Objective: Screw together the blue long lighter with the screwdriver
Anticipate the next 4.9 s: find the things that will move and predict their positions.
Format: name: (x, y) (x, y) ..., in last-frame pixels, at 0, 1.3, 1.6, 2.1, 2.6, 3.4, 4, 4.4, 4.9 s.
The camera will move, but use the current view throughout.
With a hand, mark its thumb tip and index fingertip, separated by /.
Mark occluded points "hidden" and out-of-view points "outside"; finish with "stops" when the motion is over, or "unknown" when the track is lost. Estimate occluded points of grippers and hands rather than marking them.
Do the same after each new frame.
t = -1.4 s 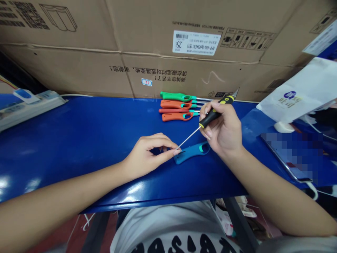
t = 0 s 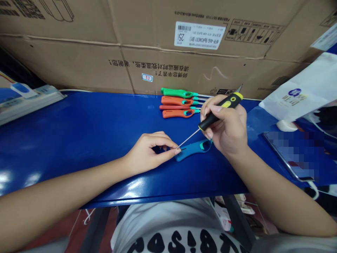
black and yellow screwdriver: (210, 120) (203, 131) (200, 131) (195, 127) (192, 127) (193, 126) (195, 130) (194, 127) (198, 126)
left hand: (181, 152)/(181, 152) (180, 164)/(187, 147) (180, 163)/(186, 149) stops
right hand: (211, 106)/(209, 113) (190, 127)/(192, 133) (186, 130)/(191, 136) (188, 131)/(184, 107) (192, 132)/(184, 108) (195, 128)/(188, 107) (180, 144)/(194, 115) (186, 135)/(191, 110) (189, 131)/(195, 108)

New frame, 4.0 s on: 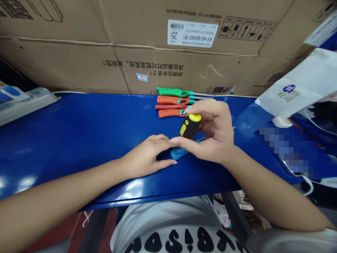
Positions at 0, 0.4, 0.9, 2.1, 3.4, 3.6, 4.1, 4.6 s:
black and yellow screwdriver: (187, 129) (186, 126) (191, 125) (200, 135) (198, 139) (198, 139) (198, 139) (195, 137)
left hand: (176, 163)/(180, 150) (176, 163)/(183, 148) (176, 163)/(182, 149) (172, 152)/(171, 152) (176, 149)/(165, 148) (171, 152)/(168, 148) (171, 150)/(166, 148) (171, 143)/(165, 146)
right hand: (174, 144)/(185, 114) (179, 134)/(183, 109) (183, 130)/(187, 107) (193, 148)/(196, 141) (192, 154)/(192, 148) (192, 155)/(192, 147) (192, 154)/(193, 147) (190, 151)/(188, 143)

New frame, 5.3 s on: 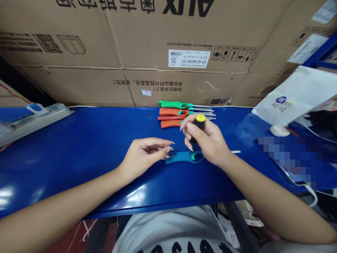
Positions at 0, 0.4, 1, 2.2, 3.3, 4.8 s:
black and yellow screwdriver: (197, 129) (205, 127) (200, 131) (201, 129) (190, 141) (188, 140)
left hand: (173, 150)/(173, 144) (174, 158)/(176, 148) (174, 159)/(179, 147) (176, 170)/(179, 145) (177, 173)/(180, 158) (177, 174)/(179, 158)
right hand: (187, 124)/(183, 128) (211, 111)/(203, 121) (199, 117)/(197, 128) (195, 124)/(199, 121) (178, 145)/(184, 136) (173, 150)/(179, 120)

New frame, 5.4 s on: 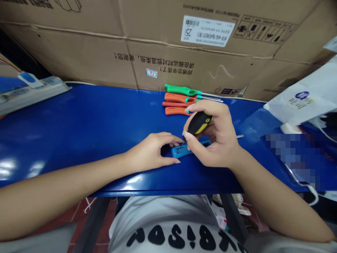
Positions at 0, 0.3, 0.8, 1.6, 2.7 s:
right hand: (186, 138)/(188, 111) (185, 138)/(186, 115) (183, 139)/(186, 112) (186, 132)/(188, 107) (197, 127)/(189, 105)

